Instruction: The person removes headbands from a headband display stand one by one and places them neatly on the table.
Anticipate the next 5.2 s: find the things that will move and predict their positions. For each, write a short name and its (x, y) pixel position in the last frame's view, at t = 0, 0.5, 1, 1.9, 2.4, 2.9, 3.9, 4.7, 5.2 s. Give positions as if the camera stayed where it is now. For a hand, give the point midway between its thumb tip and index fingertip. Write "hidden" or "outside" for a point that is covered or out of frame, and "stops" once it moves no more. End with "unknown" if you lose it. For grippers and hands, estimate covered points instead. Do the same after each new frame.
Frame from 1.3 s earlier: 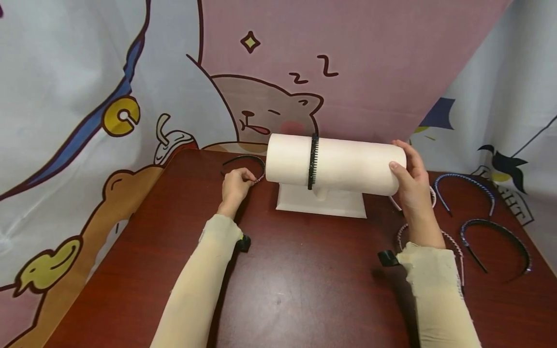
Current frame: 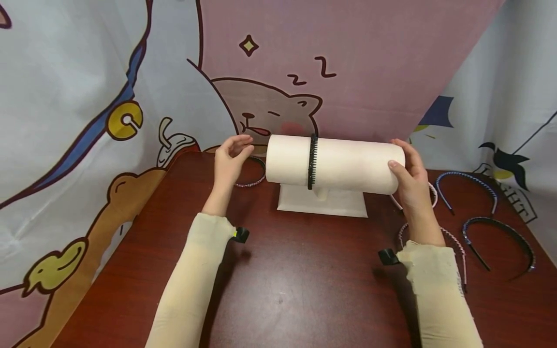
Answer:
black toothed headband: (313, 162) (313, 162) (313, 162) (313, 162) (313, 162) (313, 162) (309, 162) (276, 157) (266, 157)
left hand: (257, 141) (266, 132) (279, 136) (292, 142) (301, 145) (310, 149) (312, 156) (274, 155) (267, 156)

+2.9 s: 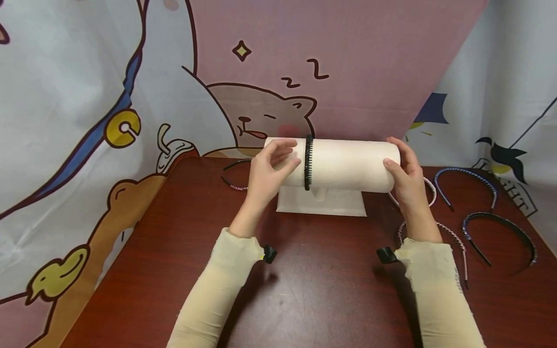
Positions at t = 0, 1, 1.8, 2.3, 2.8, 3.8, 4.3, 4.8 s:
black toothed headband: (308, 163) (304, 163) (272, 159) (262, 160) (253, 158) (224, 168) (212, 166) (204, 169)
left hand: (304, 150) (306, 157) (269, 157) (262, 158) (253, 159) (229, 172) (218, 169) (214, 175)

